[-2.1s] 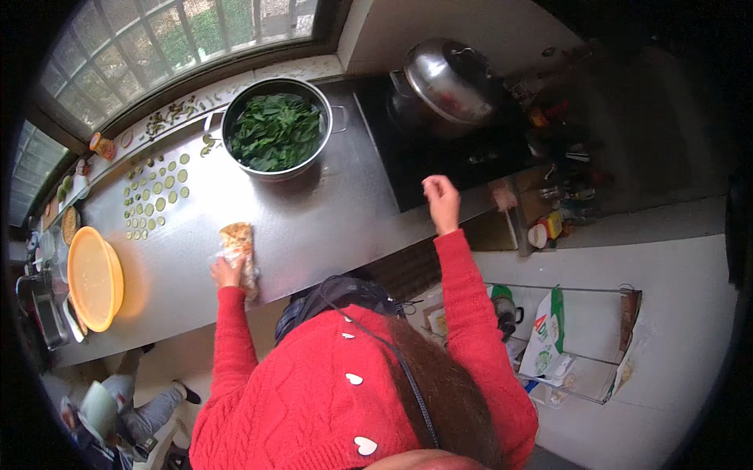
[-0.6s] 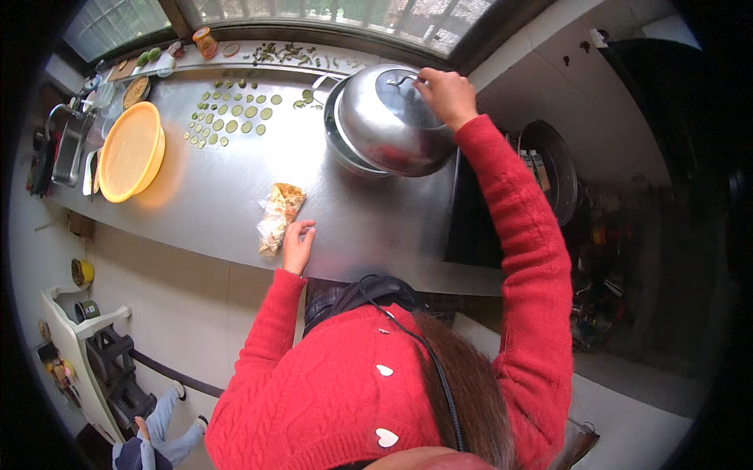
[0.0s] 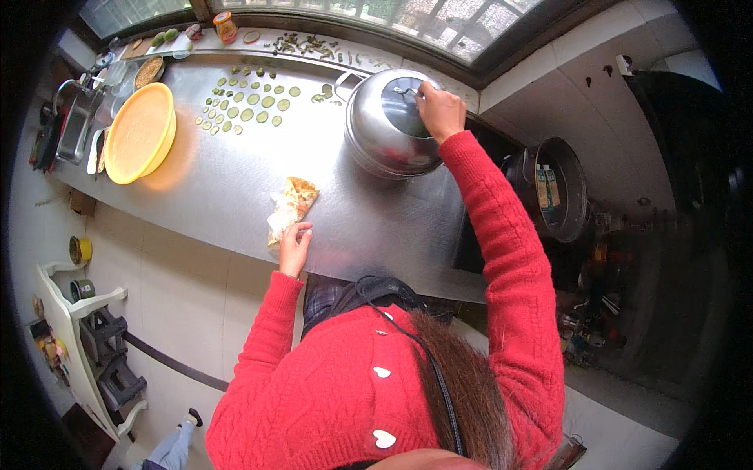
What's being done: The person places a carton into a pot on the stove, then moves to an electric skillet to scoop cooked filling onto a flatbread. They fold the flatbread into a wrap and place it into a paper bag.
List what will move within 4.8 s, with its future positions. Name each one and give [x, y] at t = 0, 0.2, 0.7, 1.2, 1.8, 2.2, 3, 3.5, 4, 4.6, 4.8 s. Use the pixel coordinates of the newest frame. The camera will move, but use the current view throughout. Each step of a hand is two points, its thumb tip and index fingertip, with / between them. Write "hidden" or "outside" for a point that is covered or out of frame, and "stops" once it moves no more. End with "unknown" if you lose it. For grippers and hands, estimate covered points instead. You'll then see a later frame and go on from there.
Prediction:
green and tan drink carton: [541, 188] [541, 188] [528, 180] [518, 174] [557, 172] [585, 186] [608, 286] [544, 360] [501, 354] [505, 381] [506, 374]
left hand: [308, 233]/[308, 226] [311, 232]/[311, 225] [335, 229]/[336, 222] [374, 239]/[374, 233] [356, 243]/[356, 237] [367, 235]/[367, 230] [375, 245]/[378, 241] [382, 254]/[386, 248] [355, 214]/[354, 204] [330, 69]/[332, 75] [330, 70]/[332, 76]
right hand: [416, 96]/[424, 93] [414, 99]/[421, 97] [527, 147]/[529, 145] [516, 182]/[527, 179] [559, 177]/[567, 168] [591, 192]/[597, 188] [624, 300]/[624, 275] [556, 364]/[559, 350] [512, 356]/[510, 346] [518, 392]/[522, 380] [521, 380]/[521, 367]

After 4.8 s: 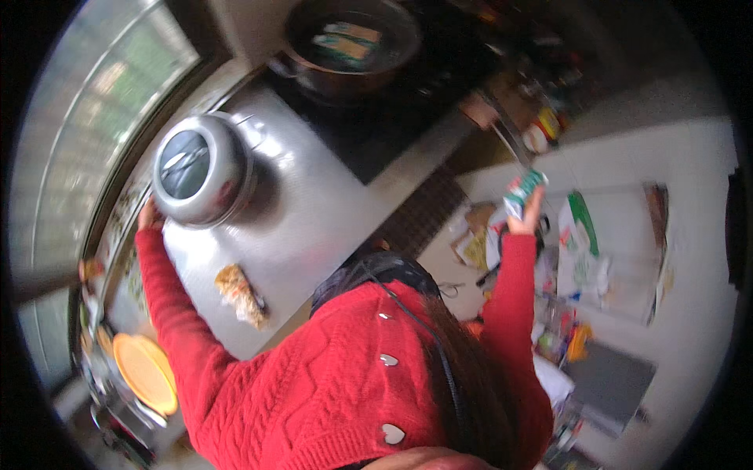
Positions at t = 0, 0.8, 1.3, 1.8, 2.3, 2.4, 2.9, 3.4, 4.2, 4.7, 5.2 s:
steel steamer pot of leafy greens: [235, 188] [220, 203] [214, 208] [240, 172] [210, 156] [204, 157] [185, 157] [211, 182] [228, 191] [218, 180] [218, 180]
green and tan drink carton: [525, 194] [525, 184] [531, 191] [511, 181] [513, 176] [513, 176] [513, 174] [516, 185] [511, 185] [529, 176] [525, 181]
left hand: [153, 192]/[159, 193] [160, 203]/[165, 210] [164, 243]/[174, 239] [163, 244]/[169, 230] [122, 254]/[126, 237] [120, 254]/[123, 238] [130, 237]/[131, 218] [168, 232]/[171, 223] [188, 231]/[193, 226] [154, 204]/[144, 198] [161, 144]/[157, 140]
right hand: [540, 189]/[528, 178] [546, 179]/[525, 161] [545, 187]/[528, 172] [522, 175]/[510, 168] [522, 170]/[512, 163] [522, 170]/[513, 162] [523, 168]/[511, 161] [526, 178]/[515, 171] [522, 179]/[509, 172] [545, 175]/[547, 173] [542, 182]/[535, 178]

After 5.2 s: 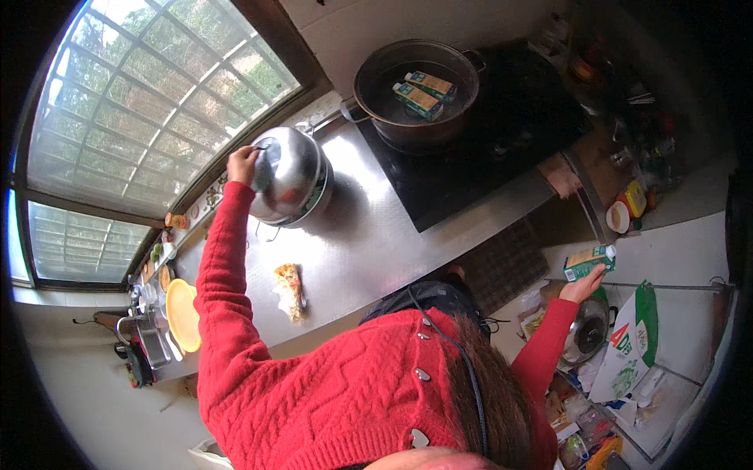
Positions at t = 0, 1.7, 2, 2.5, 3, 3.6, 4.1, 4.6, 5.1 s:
domed steel pot lid: [280, 173] [412, 69] stops
flatbread wrap in a plastic bag: [289, 291] [289, 291] [289, 291] [297, 277] [300, 281] [287, 405] [287, 427] [269, 469] outside
green and tan drink carton: [589, 262] [535, 224] [522, 212] [497, 228] [445, 248] [316, 283] [290, 362] [252, 418] [242, 439]
left hand: [257, 150]/[255, 146] [378, 110]/[376, 103] [346, 289]/[344, 284] [301, 280]/[284, 283] [310, 283]/[302, 286] [291, 400]/[288, 396] [290, 423]/[288, 413] [271, 464]/[269, 458] outside
right hand: [605, 267]/[603, 261] [550, 214]/[543, 214] [536, 193]/[523, 195] [516, 202]/[503, 200] [468, 216]/[449, 216] [316, 254]/[313, 272] [290, 346]/[291, 348] [251, 403]/[255, 408] [243, 433]/[249, 433]

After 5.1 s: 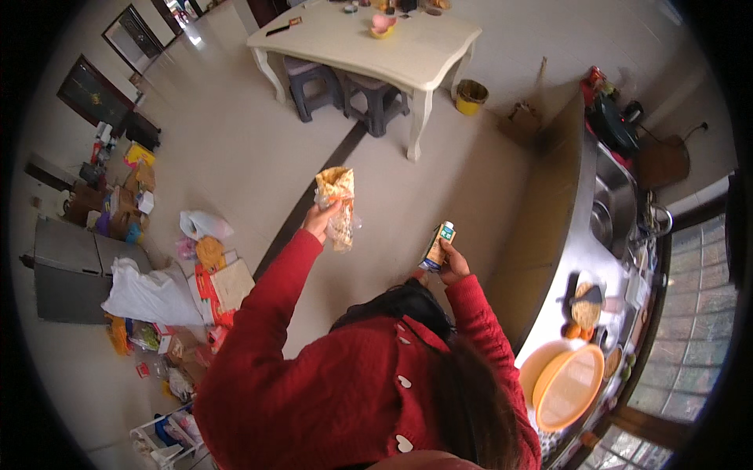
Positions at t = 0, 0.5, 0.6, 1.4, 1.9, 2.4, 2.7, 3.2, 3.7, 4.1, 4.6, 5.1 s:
flatbread wrap in a plastic bag: [337, 206] [338, 111] [341, 92] [347, 51] [348, 57] [346, 54] [346, 54] hidden hidden hidden hidden hidden
green and tan drink carton: [438, 247] [403, 128] [393, 112] [364, 59] [367, 53] [367, 53] [367, 53] [367, 53] hidden hidden hidden hidden
black spatula: [587, 295] [587, 295] [587, 295] [587, 295] [587, 295] [587, 295] [587, 295] [587, 295] [587, 295] [570, 340] [566, 345] [612, 266]
dark green electric skillet lid: [613, 123] [613, 123] [613, 123] [613, 123] [613, 123] [613, 123] [613, 123] [613, 123] [613, 123] [613, 123] [613, 123] [628, 139]
left hand: [339, 200]/[342, 194] [339, 116]/[340, 118] [342, 98]/[343, 100] [346, 59]/[343, 61] [344, 66]/[338, 63] [331, 34]/[328, 36] [441, 41]/[442, 42] [544, 82]/[545, 83] [584, 100]/[584, 102] [591, 101]/[591, 103] [603, 111]/[609, 110] [606, 115]/[613, 119]
right hand: [443, 238]/[434, 238] [406, 128]/[404, 135] [394, 112]/[394, 119] [365, 64]/[375, 68] [396, 73]/[397, 74] [489, 154]/[487, 154] [524, 189]/[523, 187] [575, 226]/[575, 223] [572, 280]/[571, 283] [545, 354]/[539, 367] [540, 361]/[533, 359] [586, 277]/[584, 275]

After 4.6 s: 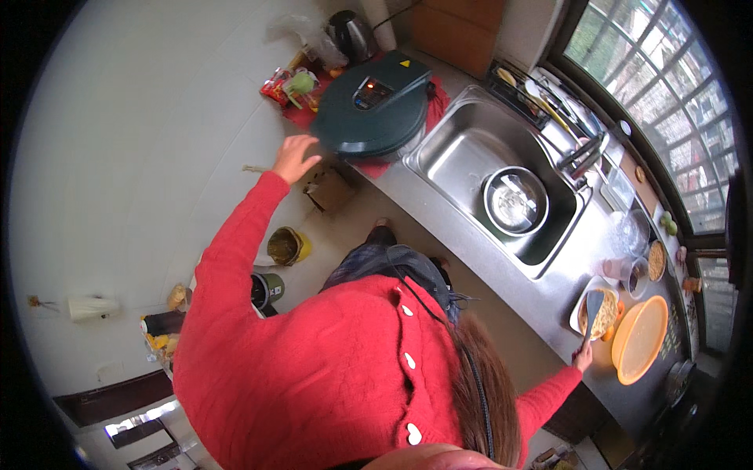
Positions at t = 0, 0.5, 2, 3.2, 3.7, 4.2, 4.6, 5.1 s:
black spatula: [592, 313] [562, 284] [366, 97] [393, 109] [400, 114] [410, 124] [396, 114] [395, 109]
dark green electric skillet lid: [371, 103] [373, 105] [437, 53] [446, 52] [441, 59] [420, 41] stops
left hand: [316, 157]/[316, 141] [322, 143]/[332, 133] outside outside outside outside [301, 67]/[314, 71] [292, 95]/[305, 101]
right hand: [588, 340]/[582, 345] [550, 325]/[546, 324] [387, 127]/[392, 131] [412, 148]/[416, 153] [418, 144]/[422, 150] [433, 147]/[436, 157] [427, 137]/[427, 147] [423, 126]/[425, 136]

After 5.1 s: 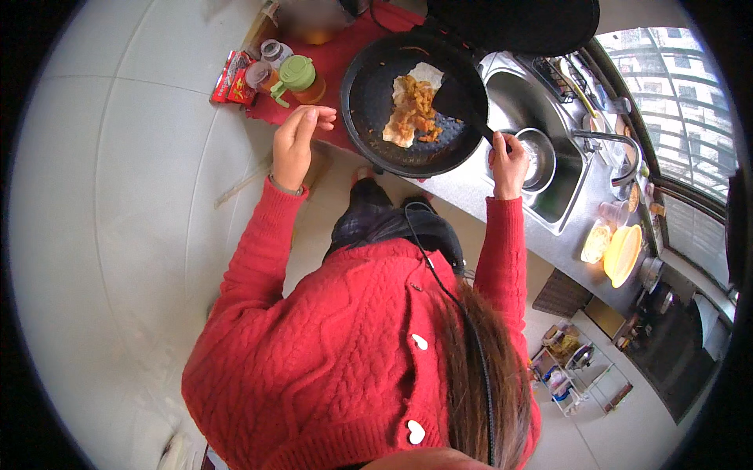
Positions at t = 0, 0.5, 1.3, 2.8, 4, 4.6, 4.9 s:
black spatula: [461, 110] [460, 112] [454, 128] [470, 137] [454, 141] [449, 141] [471, 136]
black power cord with plug: hidden hidden hidden hidden [252, 22] [264, 26] [268, 47]
left hand: [309, 110]/[329, 112] [316, 119]/[332, 121] [341, 132]/[349, 132] unknown
right hand: [496, 134]/[491, 139] [498, 143]/[489, 147] [495, 162]/[489, 176] [502, 177]/[494, 183] [497, 185]/[487, 190] [493, 185]/[483, 189] [504, 181]/[499, 183]

